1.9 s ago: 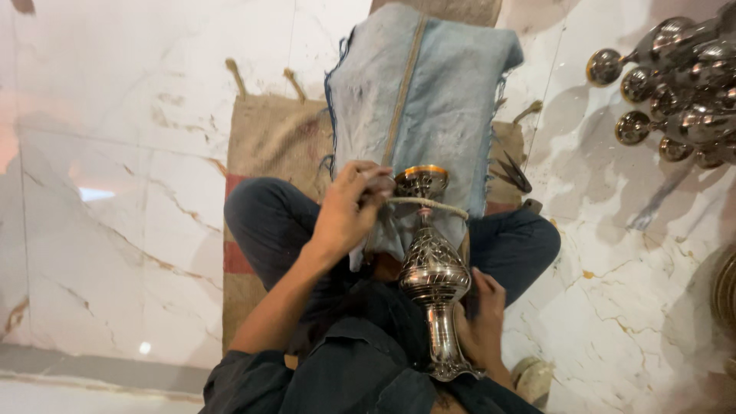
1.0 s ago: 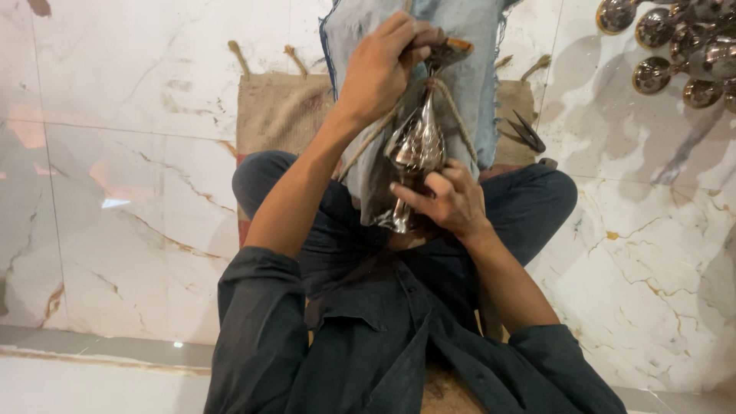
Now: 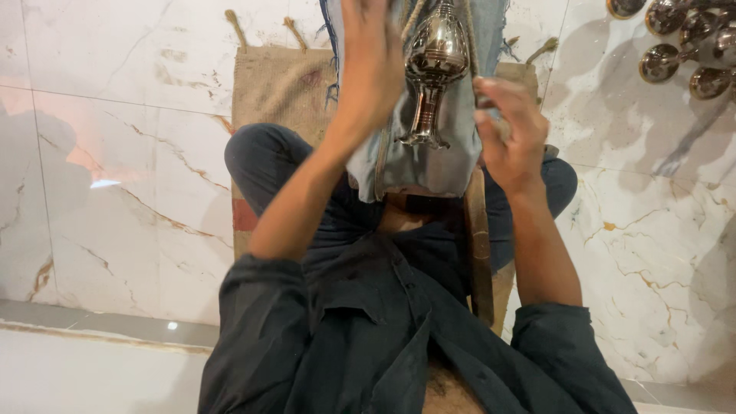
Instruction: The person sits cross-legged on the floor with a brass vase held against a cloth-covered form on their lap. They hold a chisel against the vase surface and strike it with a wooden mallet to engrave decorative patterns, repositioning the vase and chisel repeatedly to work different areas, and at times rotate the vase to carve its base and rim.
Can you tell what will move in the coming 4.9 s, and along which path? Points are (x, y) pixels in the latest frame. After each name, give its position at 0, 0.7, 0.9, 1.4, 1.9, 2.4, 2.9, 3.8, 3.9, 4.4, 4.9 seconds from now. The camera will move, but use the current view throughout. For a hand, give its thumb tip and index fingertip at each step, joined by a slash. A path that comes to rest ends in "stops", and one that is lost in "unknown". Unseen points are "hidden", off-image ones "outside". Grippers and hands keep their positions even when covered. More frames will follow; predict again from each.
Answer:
engraved metal vase: (428, 89) (430, 52) (392, 48) (369, 73) (333, 68) (335, 67) (339, 69) (341, 77) stops
scraper with light wooden handle and brass ferrule: hidden (527, 122) (524, 126) (424, 95) (351, 83) (347, 86) (353, 97) (354, 108) (352, 103) (353, 102) (349, 92)
right hand: (468, 111)/(469, 88) (502, 122)/(552, 110) (503, 125)/(560, 115) (390, 103)/(415, 94) (318, 94)/(323, 93) (318, 95)/(330, 92) (322, 99)/(343, 103) (324, 105)/(343, 108) (324, 103)/(342, 106) (321, 98)/(343, 103) (316, 98)/(339, 99)

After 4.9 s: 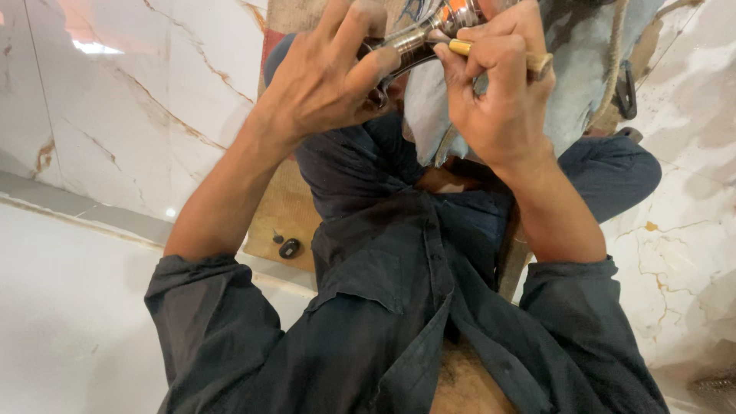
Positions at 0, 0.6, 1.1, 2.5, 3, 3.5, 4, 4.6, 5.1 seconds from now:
engraved metal vase: (462, 14) (468, 17) (470, 20) (497, 20) (489, 21) (487, 24) (492, 25) (495, 30) (504, 25)
scraper with light wooden handle and brass ferrule: (485, 52) (490, 63) (489, 69) (510, 76) (502, 69) (504, 74) (500, 80) (503, 97) (491, 97)
left hand: (382, 90)/(383, 59) (397, 81)/(381, 43) (403, 92)/(376, 36) (423, 126)/(377, 21) (409, 112)/(389, 52) (418, 119)/(378, 46) (424, 98)/(384, 51) (391, 42)/(388, 54) (378, 17)/(409, 76)
right hand: (430, 45)/(473, 62) (436, 52)/(478, 70) (437, 56)/(476, 78) (458, 63)/(502, 81) (446, 57)/(489, 78) (448, 65)/(490, 84) (447, 70)/(488, 87) (451, 78)/(489, 94) (449, 77)/(483, 96)

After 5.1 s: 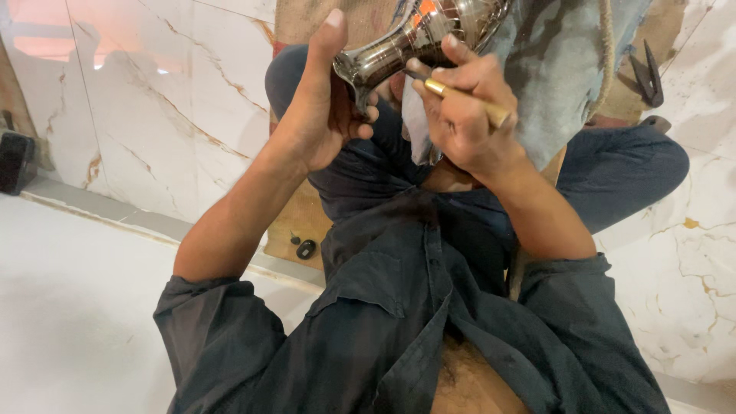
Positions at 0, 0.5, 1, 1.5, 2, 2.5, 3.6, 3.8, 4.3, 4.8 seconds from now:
engraved metal vase: (451, 25) (491, 48) (546, 30) (565, 3) (555, 37) stops
beige rope loop: (607, 34) (590, 20) outside (489, 83) (440, 102) (455, 132) (470, 124) (484, 130) (501, 146) (501, 146)
scraper with light wooden handle and brass ferrule: (457, 95) (673, 40) (711, 48) (599, 174) (559, 165) (542, 190) (541, 194) (540, 193) (588, 230) hidden
long wooden mallet stick: (520, 255) (520, 255) (520, 255) (520, 255) (520, 255) (520, 255) (520, 255) (520, 255) (520, 255) (548, 240)
left hand: (332, 27)/(380, 79) (412, 131)/(454, 126) (481, 113)/(522, 140) (474, 148)/(482, 135) (349, 57)/(346, 50) (366, 100)/(378, 100) (459, 135)/(452, 130) (476, 122)/(464, 114) (477, 190)/(497, 140) (582, 119)/(621, 94)
right hand: (415, 78)/(446, 95) (604, 49)/(628, 24) (634, 44)/(624, 24) (528, 154)/(540, 138) (513, 150)/(520, 138) (499, 166)/(511, 154) (499, 162)/(515, 147) (499, 162)/(515, 145) (515, 202)/(571, 171) (520, 235)/(580, 198)

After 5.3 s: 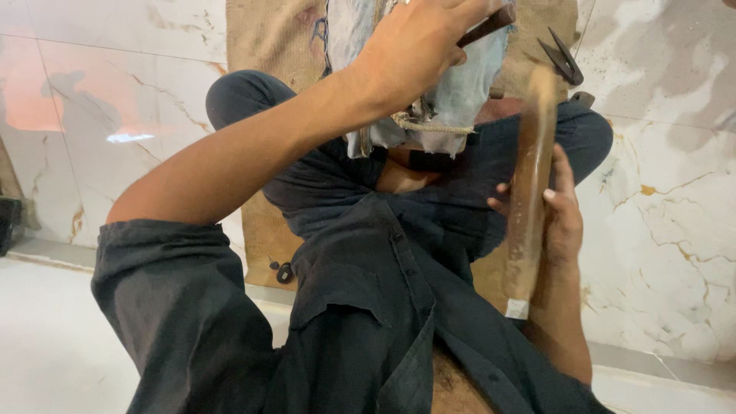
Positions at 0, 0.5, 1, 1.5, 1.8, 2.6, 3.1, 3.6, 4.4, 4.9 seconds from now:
chisel with dark wooden handle: (477, 30) (475, 31) (457, 29) (445, 30) (441, 31) (418, 21) (403, 21) (381, 16) (382, 15) (409, 20)
long wooden mallet stick: (530, 190) (635, 92) (570, 62) (545, 81) (596, 83) (541, 29) (517, 23) outside (516, 28) (614, 36)
left hand: (461, 50)/outside (450, 48)/(486, 7) (441, 55)/(468, 6) (436, 55)/(454, 4) (429, 55)/(448, 10) (418, 51)/outside (401, 57)/(402, 11) (387, 50)/(375, 14) (397, 39)/outside (414, 45)/(404, 8)
right hand: (545, 195)/(550, 153) (556, 123)/(648, 71) (574, 96)/(615, 22) (561, 109)/(571, 41) (567, 87)/(627, 32) (608, 92)/(606, 14) (592, 90)/(567, 4) (574, 65)/outside (536, 98)/outside (585, 80)/(599, 33)

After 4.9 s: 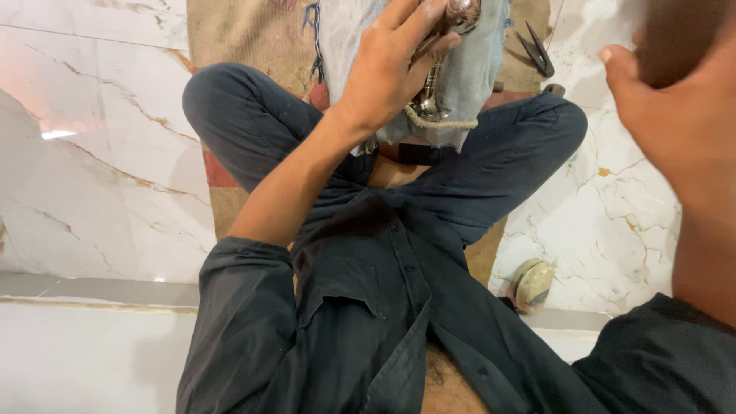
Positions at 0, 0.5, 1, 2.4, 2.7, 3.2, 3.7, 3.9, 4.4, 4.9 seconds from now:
chisel with dark wooden handle: (453, 14) (445, 7) (437, 11) (405, 5) (393, 4) (385, 7) outside outside (370, 3) (294, 62)
long wooden mallet stick: (679, 40) (613, 25) (579, 19) outside outside outside outside outside outside (529, 25)
left hand: (454, 40)/(452, 1) (452, 33)/(446, 2) (451, 34)/(440, 10) (425, 28)/outside (418, 22)/outside (413, 24)/outside (412, 28)/outside (410, 23)/outside (400, 23)/outside (316, 64)/(327, 52)
right hand: (625, 79)/(648, 36) (645, 74)/(649, 18) (626, 65)/(635, 18) (616, 38)/outside (610, 10)/outside (601, 13)/outside outside outside outside (552, 104)/(579, 18)

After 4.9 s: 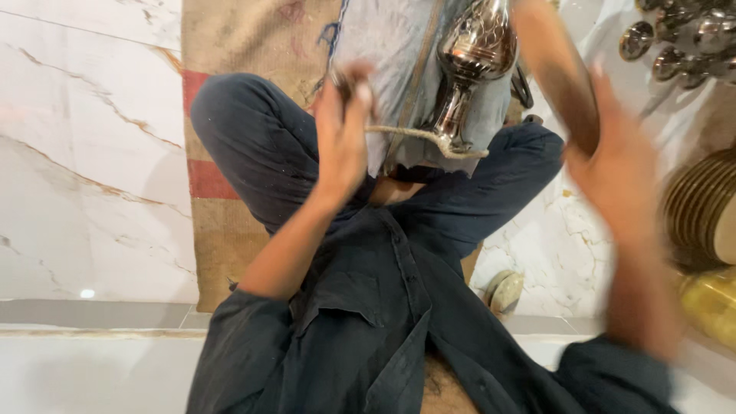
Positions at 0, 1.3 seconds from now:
beige rope loop: (432, 138) (424, 121)
left hand: (370, 92)/(376, 80) (449, 137)/(453, 154)
right hand: (573, 144)/(610, 76) (493, 154)/(501, 141)

